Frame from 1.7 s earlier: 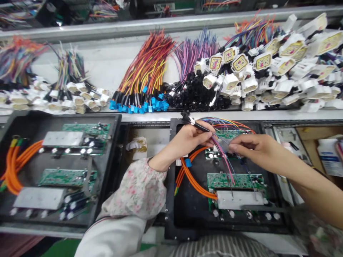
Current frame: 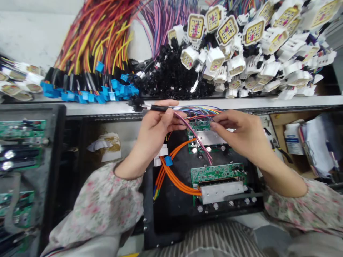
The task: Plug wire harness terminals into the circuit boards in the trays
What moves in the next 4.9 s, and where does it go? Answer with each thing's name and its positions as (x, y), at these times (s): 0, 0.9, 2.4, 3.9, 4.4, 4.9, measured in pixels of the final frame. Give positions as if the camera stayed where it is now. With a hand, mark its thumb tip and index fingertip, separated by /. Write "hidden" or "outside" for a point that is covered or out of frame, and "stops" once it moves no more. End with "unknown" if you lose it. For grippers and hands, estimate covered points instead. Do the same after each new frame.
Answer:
pink and purple wire harness with black connectors: (167, 109) (167, 109) (161, 114) (165, 114) (167, 114) (171, 116)
left hand: (177, 106)/(177, 105) (176, 106)/(177, 98) (171, 109)/(177, 101) (172, 110)/(179, 107) (172, 108)/(180, 109) (162, 128)/(183, 105)
right hand: (211, 125)/(208, 128) (206, 124)/(201, 129) (213, 131)/(212, 130) (206, 122)/(202, 125) (202, 130)/(192, 130) (214, 122)/(212, 125)

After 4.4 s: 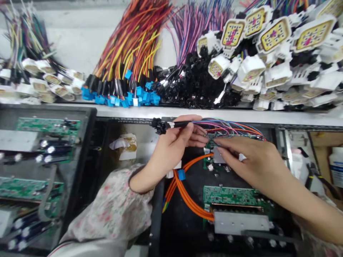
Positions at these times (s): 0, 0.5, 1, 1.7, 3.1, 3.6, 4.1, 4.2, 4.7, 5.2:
pink and purple wire harness with black connectors: (188, 124) (190, 127) (190, 124) (196, 120) (193, 131) stops
multicolored wire harness with two white connectors: hidden hidden hidden hidden (196, 216) (174, 198) (174, 196) (179, 215) (179, 196) (181, 219)
left hand: (195, 120)/(203, 120) (181, 139)/(206, 117) (186, 139)/(195, 122) (197, 133)/(197, 115) (229, 250)/(222, 220) (202, 241)/(203, 194) (199, 224)/(202, 200) (202, 224)/(201, 206) (204, 217)/(204, 190) (210, 227)/(209, 203)
right hand: (225, 147)/(214, 145) (240, 139)/(238, 142) (239, 139)/(235, 143) outside outside (223, 201)/(220, 202) (218, 204)/(218, 201) (224, 225)/(229, 227) (241, 203)/(241, 204) (236, 216)/(241, 215)

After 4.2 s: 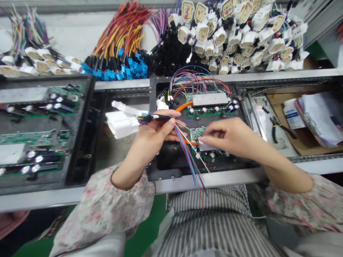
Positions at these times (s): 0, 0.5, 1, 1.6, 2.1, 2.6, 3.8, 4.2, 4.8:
left hand: (177, 119)/(178, 115) (180, 118)/(180, 110) (183, 118)/(183, 114) (182, 115)/(180, 107) (184, 117)/(182, 111) (181, 117)/(182, 112) (185, 114)/(184, 110) (185, 113)/(184, 111) (179, 109)/(184, 105)
right hand: (200, 137)/(205, 142) (212, 126)/(212, 129) (208, 132)/(213, 135) (218, 123)/(220, 125) (209, 133)/(212, 136) (201, 127)/(203, 129) (230, 122)/(233, 124) (227, 124)/(231, 126) (251, 124)/(254, 127)

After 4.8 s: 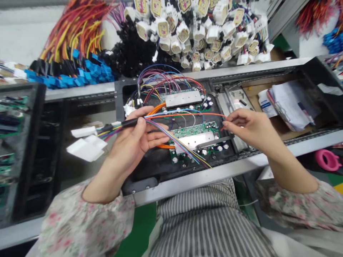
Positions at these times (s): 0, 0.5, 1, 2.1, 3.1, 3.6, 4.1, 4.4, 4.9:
right hand: (225, 121)/(228, 123) (220, 124)/(225, 129) (195, 125)/(195, 127) (209, 120)/(212, 122) (195, 133)/(198, 137) (190, 127)/(190, 129) (210, 130)/(211, 134) (206, 125)/(208, 127) (198, 129)/(204, 132)

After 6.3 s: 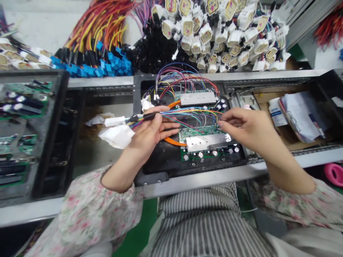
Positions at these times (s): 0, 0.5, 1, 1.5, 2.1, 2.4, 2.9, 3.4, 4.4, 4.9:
multicolored wire harness with two white connectors: (150, 116) (149, 116) (150, 115) (152, 116) (152, 116) (153, 116) (154, 116) (160, 128) (152, 127) (151, 141)
left hand: (166, 110)/(169, 111) (164, 110)/(166, 109) (163, 112)/(165, 110) (162, 113)/(165, 110) (161, 114)/(166, 110) (160, 114)/(167, 108) (161, 115)/(166, 111) (161, 122)/(171, 116) (159, 126)/(162, 114) (139, 104)/(136, 73)
right hand: (221, 123)/(223, 127) (212, 123)/(212, 127) (192, 126)/(190, 129) (189, 128)/(190, 131) (189, 127)/(189, 130) (189, 127)/(190, 130) (190, 127)/(191, 130) (193, 131)/(194, 134) (202, 127)/(198, 127) (279, 58)/(280, 54)

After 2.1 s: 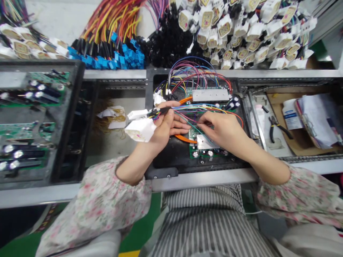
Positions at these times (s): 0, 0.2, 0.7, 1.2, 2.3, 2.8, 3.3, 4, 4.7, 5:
multicolored wire harness with two white connectors: (165, 111) (166, 110) (166, 111) (172, 124) (163, 122) (161, 136) stops
wire harness with one white connector and black sleeve: hidden hidden hidden hidden hidden (296, 54) (243, 123) (140, 113) (146, 112) (147, 111)
left hand: (174, 108)/(178, 106) (173, 109)/(179, 104) (173, 110)/(178, 106) (173, 117)/(183, 112) (170, 122)/(173, 110) (153, 98)/(153, 66) (232, 89)/(246, 86) (162, 121)/(161, 122) (160, 113)/(166, 108) (160, 113)/(167, 109)
right hand: (199, 124)/(200, 127) (200, 124)/(201, 127) (201, 124)/(201, 127) (204, 128)/(205, 132) (215, 125)/(209, 124) (300, 56)/(301, 52) (267, 108)/(276, 115) (230, 123)/(227, 127) (213, 127)/(213, 129) (214, 128)/(213, 130)

